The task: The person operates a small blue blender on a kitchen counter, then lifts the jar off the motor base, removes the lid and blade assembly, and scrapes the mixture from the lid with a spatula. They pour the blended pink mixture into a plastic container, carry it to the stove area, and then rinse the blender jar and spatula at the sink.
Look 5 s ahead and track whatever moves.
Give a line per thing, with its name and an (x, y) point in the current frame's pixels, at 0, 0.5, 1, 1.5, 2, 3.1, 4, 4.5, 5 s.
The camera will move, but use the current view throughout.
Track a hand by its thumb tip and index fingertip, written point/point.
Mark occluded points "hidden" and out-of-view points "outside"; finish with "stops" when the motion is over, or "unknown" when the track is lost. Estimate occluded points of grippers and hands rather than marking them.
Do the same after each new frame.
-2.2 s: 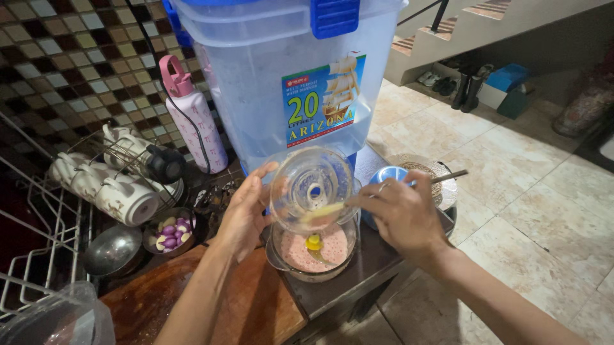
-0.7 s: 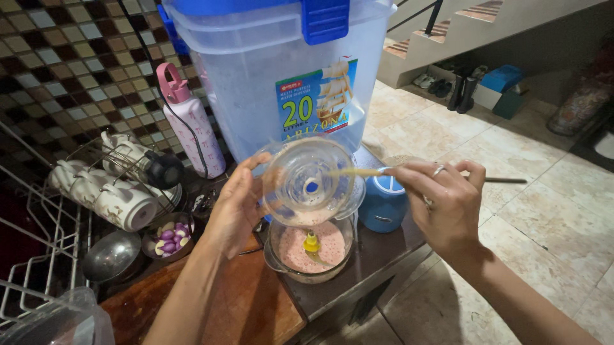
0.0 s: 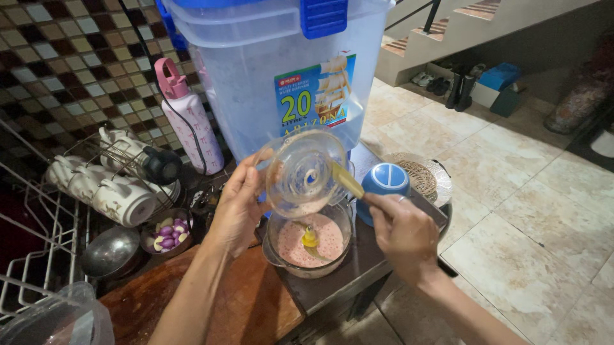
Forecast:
clear plastic blender lid: (308, 175) (311, 180) (313, 185) (302, 184) (298, 176) (306, 185) (301, 192) (305, 190) (306, 189)
yellow spatula with wooden handle: (347, 180) (329, 217) (313, 229) (318, 227) (334, 234) (317, 211) (326, 213) (320, 215) (318, 224)
left hand: (253, 167)/(269, 153) (259, 173)/(273, 160) (260, 177)/(276, 164) (248, 176)/(263, 163) (228, 169)/(248, 155) (242, 176)/(264, 163) (237, 187)/(257, 174) (241, 185)/(261, 172) (255, 185)/(269, 169)
right hand: (373, 207)/(367, 195) (350, 239)/(351, 229) (343, 252)/(336, 247) (350, 254)/(341, 243) (375, 243)/(365, 233) (349, 215)/(342, 206) (359, 215)/(353, 212) (351, 217)/(345, 214) (351, 224)/(346, 221)

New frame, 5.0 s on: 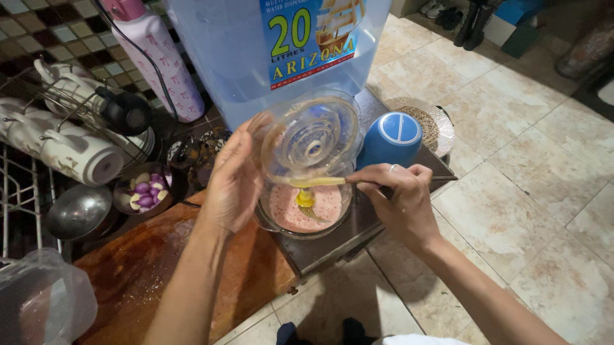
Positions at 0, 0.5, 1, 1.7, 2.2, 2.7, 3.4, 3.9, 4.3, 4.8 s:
clear plastic blender lid: (311, 142) (325, 149) (316, 147) (256, 147) (52, 214) (24, 256) (162, 244) (182, 240) stops
yellow spatula with wooden handle: (321, 182) (321, 187) (319, 184) (335, 140) (214, 114) (149, 167) (193, 209) (202, 207) (195, 212) (195, 212)
left hand: (248, 134)/(267, 115) (274, 157)/(294, 137) (264, 156)/(283, 135) (175, 154)/(193, 133) (50, 217)/(85, 188) (73, 271)/(97, 240) (143, 281)/(152, 264) (165, 273)/(165, 267) (162, 254)/(124, 271) (273, 177)/(275, 167)
right hand: (359, 184)/(353, 181) (361, 187)/(351, 184) (362, 187)/(347, 182) (372, 184)/(367, 165) (287, 167)/(281, 148) (207, 215)/(204, 182) (222, 234)/(221, 217) (234, 239)/(228, 218) (244, 215)/(233, 199) (325, 176)/(326, 160)

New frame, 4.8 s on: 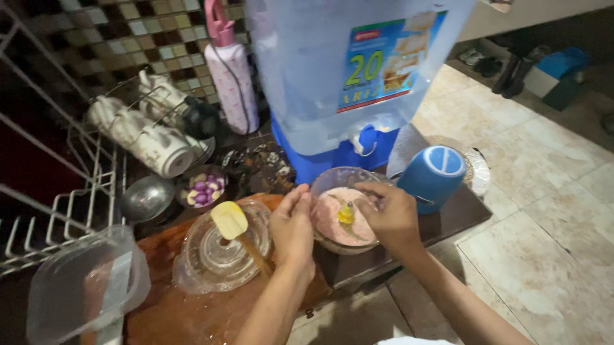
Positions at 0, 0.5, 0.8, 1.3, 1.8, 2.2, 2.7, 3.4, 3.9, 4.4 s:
yellow blender blade assembly: (346, 215) (354, 212) (355, 214) (361, 211) (361, 196) (368, 193) (374, 188) (401, 156) (430, 118) (413, 129)
left hand: (305, 197)/(307, 188) (326, 199)/(323, 189) (322, 198)/(323, 190) (313, 195)/(315, 189) (309, 195)/(309, 190) (318, 198)/(317, 190) (334, 189)/(340, 187) (351, 160)/(354, 153) (360, 113)/(364, 138) (358, 115)/(360, 142)
right hand: (357, 201)/(359, 185) (347, 212)/(349, 198) (347, 212)/(350, 201) (357, 208)/(352, 201) (370, 207)/(361, 198) (381, 201)/(378, 191) (394, 200)/(395, 185) (434, 156)/(428, 145) (474, 111)/(459, 121) (462, 122)/(444, 142)

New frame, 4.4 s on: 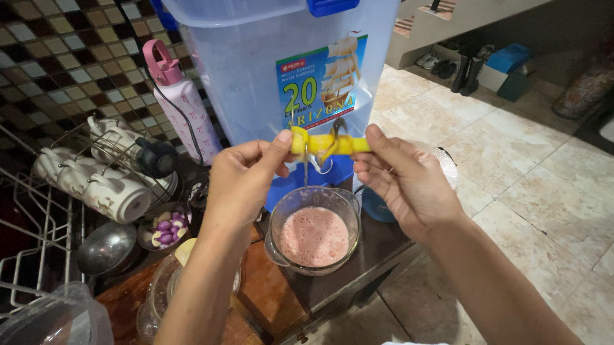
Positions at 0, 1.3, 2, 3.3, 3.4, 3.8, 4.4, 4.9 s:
yellow blender blade assembly: (324, 144) (191, 245) (182, 267) (156, 284) stops
glass blender jar: (315, 230) (315, 230) (315, 230) (315, 230) (315, 230) (315, 230) (302, 222) (305, 229)
clear square plastic container: (58, 321) (58, 321) (58, 321) (58, 321) (58, 321) (55, 328) (3, 276) (161, 243)
left hand: (285, 137)/(295, 159) (155, 243)/(179, 242) (157, 267)/(174, 276) (60, 317)/(26, 335) outside outside outside/(14, 308) (133, 276)/(148, 266)
right hand: (377, 132)/(368, 151) (229, 243)/(227, 233) (214, 279)/(213, 265) (222, 246)/(215, 232) (256, 213)/(251, 197) (361, 195)/(381, 181) (341, 226)/(341, 213) (345, 234)/(340, 216)

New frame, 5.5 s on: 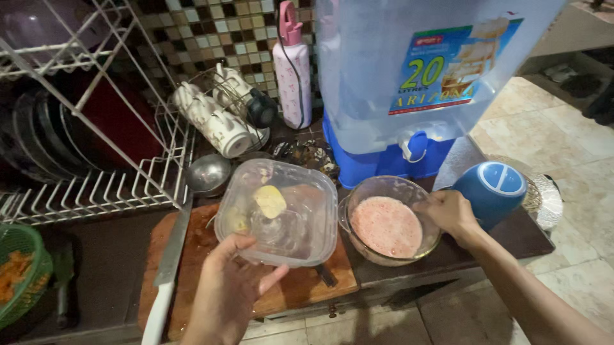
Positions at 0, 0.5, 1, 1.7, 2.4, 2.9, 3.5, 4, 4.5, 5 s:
glass blender jar: (391, 220) (394, 225) (424, 208) (550, 96) outside outside outside outside outside outside
clear square plastic container: (277, 213) (279, 221) (275, 225) (371, 211) (481, 193) (485, 197) (484, 196) (486, 193) (474, 189) (462, 180)
left hand: (247, 232)/(258, 231) (252, 236)/(264, 237) (244, 248)/(254, 244) (337, 232)/(336, 209) (442, 202)/(440, 184) (448, 185)/(456, 192) (449, 182)/(451, 183) (437, 181)/(447, 178) (426, 176)/(439, 176) (414, 181)/(440, 164)
right hand: (413, 204)/(422, 211) (431, 233)/(421, 211) (461, 251)/(462, 200) (593, 179)/outside outside outside outside outside outside outside

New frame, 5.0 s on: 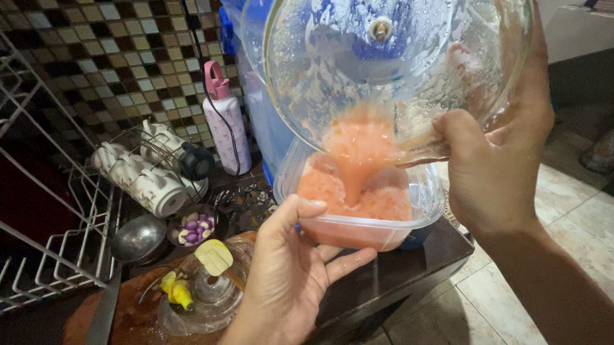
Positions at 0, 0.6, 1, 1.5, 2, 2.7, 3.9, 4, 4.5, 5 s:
glass blender jar: (395, 59) (393, 55) (390, 51) (365, 93) (354, 98) (349, 101) (270, 149) (269, 150) (277, 164) (294, 169)
clear square plastic container: (358, 197) (347, 189) (342, 190) (333, 211) (328, 215) (324, 217) (266, 255) (264, 255) (262, 260) (255, 266)
left hand: (312, 202)/(339, 187) (296, 194)/(323, 183) (290, 193)/(320, 184) (285, 222)/(317, 204) (278, 221)/(309, 208) (274, 226)/(305, 211) (223, 271)/(252, 246) (223, 275)/(251, 254) (226, 298)/(247, 276) (222, 307)/(240, 275)
right hand: (452, 125)/(519, 24) (454, 120)/(524, 38) (457, 120)/(525, 30) (432, 150)/(484, 43) (417, 151)/(464, 50) (415, 155)/(458, 53) (331, 190)/(343, 107) (326, 192)/(340, 111) (325, 197)/(335, 137) (335, 202)/(348, 147)

